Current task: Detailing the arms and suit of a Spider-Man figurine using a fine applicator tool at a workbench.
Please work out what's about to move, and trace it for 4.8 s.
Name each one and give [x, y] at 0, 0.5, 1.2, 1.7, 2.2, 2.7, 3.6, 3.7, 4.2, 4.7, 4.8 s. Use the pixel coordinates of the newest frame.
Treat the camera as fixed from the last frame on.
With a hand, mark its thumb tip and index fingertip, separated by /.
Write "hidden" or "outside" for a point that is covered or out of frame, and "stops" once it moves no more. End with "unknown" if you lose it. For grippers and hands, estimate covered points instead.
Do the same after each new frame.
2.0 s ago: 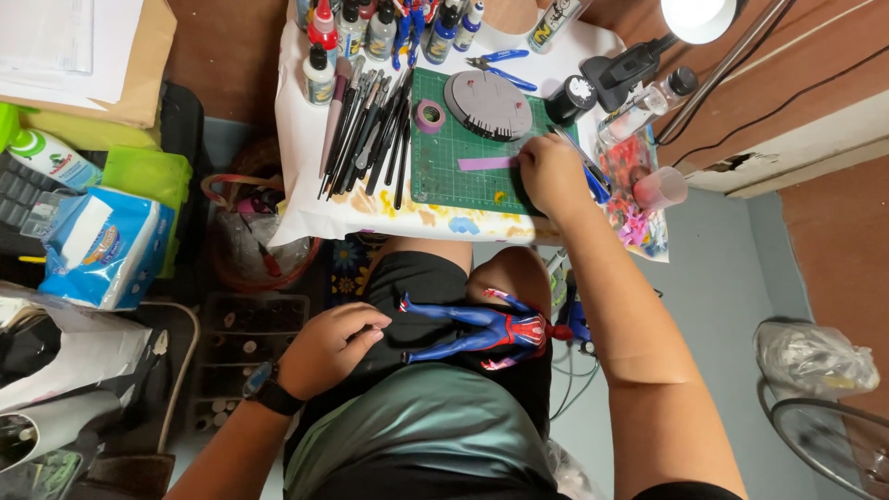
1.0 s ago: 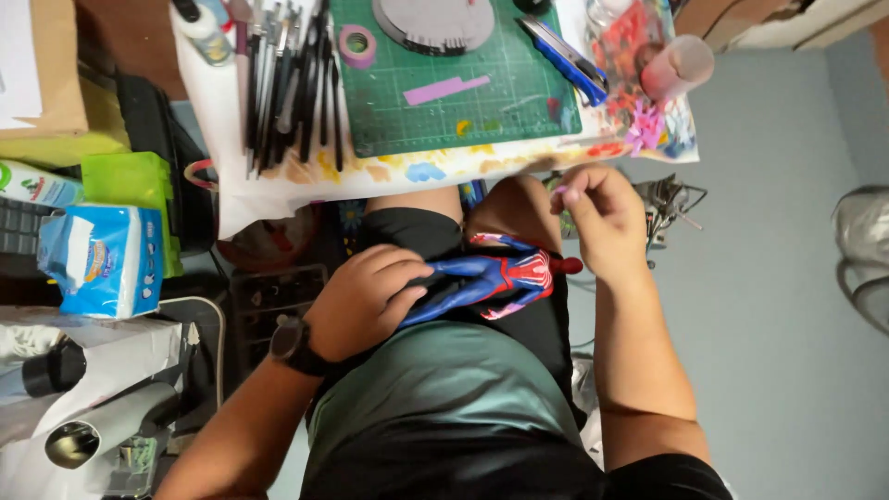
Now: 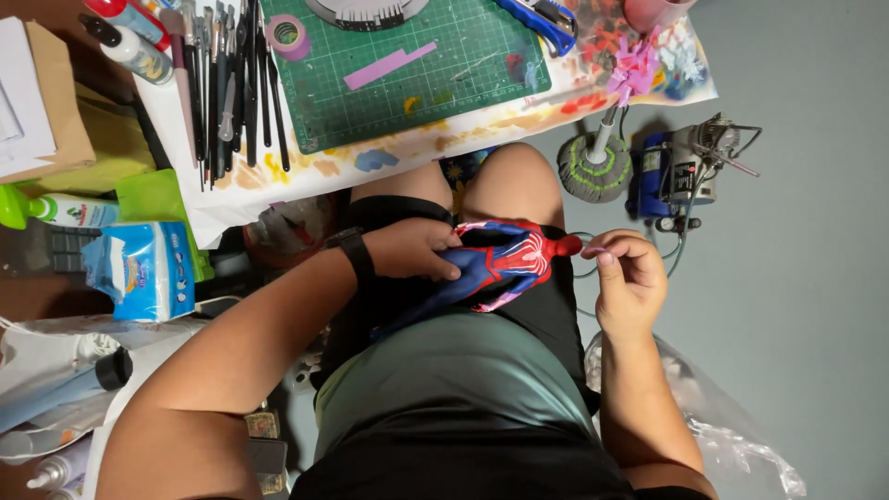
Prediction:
large Spider-Man figurine: [493, 261] [521, 241] [545, 202] [524, 227] [541, 246] [551, 260] [548, 262] [548, 263] [544, 259] [535, 256] [538, 248]
small piece of purple masking tape: [594, 250] [610, 306] [487, 312] [462, 326] [480, 339] [486, 356] [515, 363] [513, 358] [509, 348] [515, 369] [519, 357]
left hand: [458, 274]/[459, 263] [473, 274]/[466, 238] [503, 279]/[497, 234] [522, 347]/[502, 238] [527, 336]/[509, 247] [509, 377]/[518, 260] [511, 338]/[519, 255] [510, 336]/[521, 254] [508, 332]/[510, 253] [506, 329]/[515, 246] [502, 319]/[511, 243]
right hand: [604, 249]/[609, 256] [619, 307]/[624, 304] [493, 311]/[510, 315] [473, 327]/[489, 339] [494, 343]/[509, 355] [495, 359]/[510, 374] [524, 367]/[542, 381] [518, 359]/[539, 374] [527, 346]/[526, 343] [532, 361]/[527, 361] [542, 355]/[539, 356]

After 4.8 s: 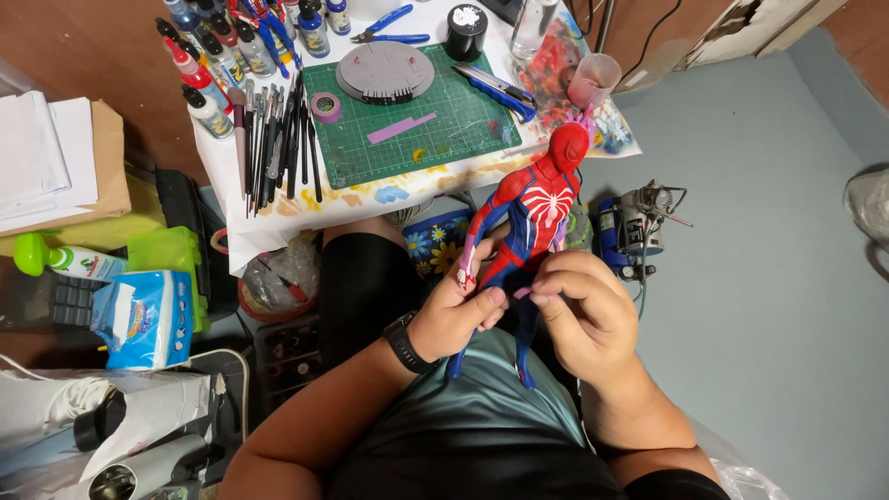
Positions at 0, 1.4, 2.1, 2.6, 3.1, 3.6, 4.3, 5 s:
large Spider-Man figurine: [525, 243] [515, 223] [505, 240] [502, 259] stops
small piece of purple masking tape: [522, 293] [584, 222] [526, 218] [498, 220] stops
left hand: [504, 290]/[506, 232] [494, 256]/[503, 206] [491, 267]/[505, 227] [499, 276]/[509, 240] [504, 279]/[512, 245] [501, 281]/[510, 244] [503, 280]/[502, 255] [505, 278]/[501, 255]
right hand: [539, 287]/[536, 291] [564, 217]/[583, 203] [518, 208]/[525, 204] [502, 212]/[516, 196] stops

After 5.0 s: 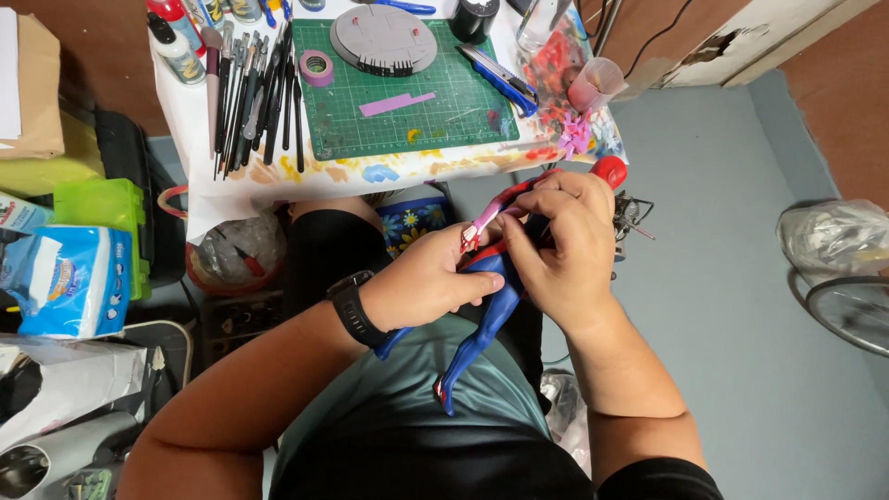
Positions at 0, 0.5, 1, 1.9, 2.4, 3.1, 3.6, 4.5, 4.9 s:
large Spider-Man figurine: [500, 265] [507, 266] [513, 278] [512, 282] [512, 283] [512, 286] [514, 290] stops
small piece of purple masking tape: [501, 212] [502, 209] [505, 223] [497, 225] [497, 225] [500, 225] [506, 230] [506, 237] [507, 239]
left hand: [505, 279]/[500, 254] [496, 283]/[510, 253] [501, 294]/[515, 262] [505, 294]/[519, 260] [499, 294]/[517, 264] [506, 293]/[519, 259] [502, 301]/[518, 271] [497, 268]/[487, 234] [507, 251]/[481, 249]
right hand: [503, 211]/[524, 199] [508, 216]/[511, 196] [510, 224]/[517, 226] [504, 226]/[515, 229] [505, 227]/[514, 229] [503, 228]/[512, 227] [511, 236]/[513, 218] stops

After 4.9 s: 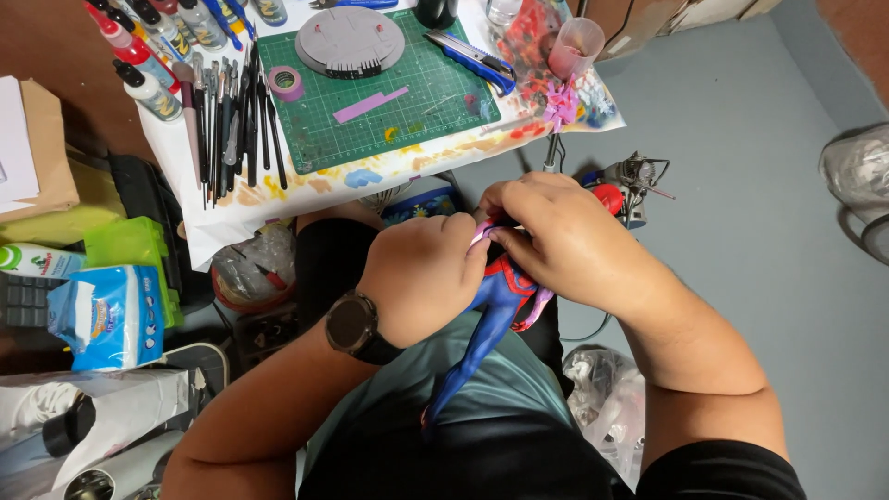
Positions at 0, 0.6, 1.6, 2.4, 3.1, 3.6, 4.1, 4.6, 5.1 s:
large Spider-Man figurine: [504, 285] [507, 289] [506, 297] [508, 302] [512, 302] [515, 300] [515, 306] [525, 292] [536, 290]
small piece of purple masking tape: [485, 229] [488, 229] [490, 237] [492, 240] [497, 235] [505, 233] [501, 241] hidden hidden
left hand: [488, 242]/[462, 242] [485, 243]/[459, 257] [486, 251]/[471, 246] [489, 258]/[468, 264] [491, 258]/[466, 270] [492, 258]/[468, 265] [495, 263]/[472, 273] [485, 261]/[461, 278] [495, 262]/[472, 270]
right hand: [491, 231]/[486, 207] [492, 240]/[491, 222] [499, 236]/[510, 236] [501, 239]/[514, 237] [510, 234]/[511, 218] [521, 216]/[509, 211] [528, 252]/[509, 229] [709, 315]/[775, 291] [581, 298]/[581, 241]

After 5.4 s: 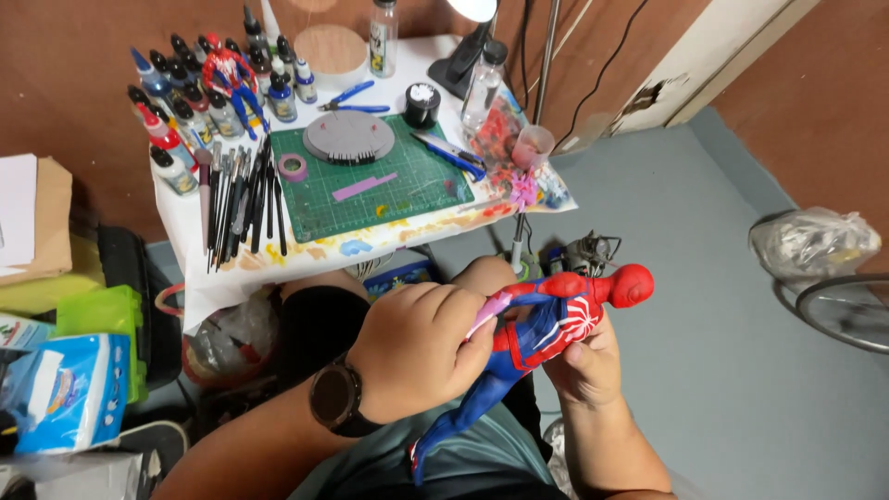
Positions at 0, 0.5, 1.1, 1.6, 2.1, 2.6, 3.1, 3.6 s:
large Spider-Man figurine: [528, 336] [526, 310] [518, 295] [512, 289] [510, 289] [511, 289] [512, 284] [512, 281]
left hand: [488, 316]/[470, 315] [504, 291]/[491, 275] [485, 265]/[481, 264] [485, 260]/[479, 247] [479, 254]/[475, 249] [466, 253]/[480, 258] [455, 253]/[480, 265] [469, 253]/[451, 276]
right hand: [566, 358]/[552, 278] [560, 332]/[569, 269] [552, 305]/[563, 245] [545, 294]/[563, 255] [538, 291]/[554, 266] [541, 291]/[556, 269] [540, 273]/[545, 263] [541, 277]/[540, 253]

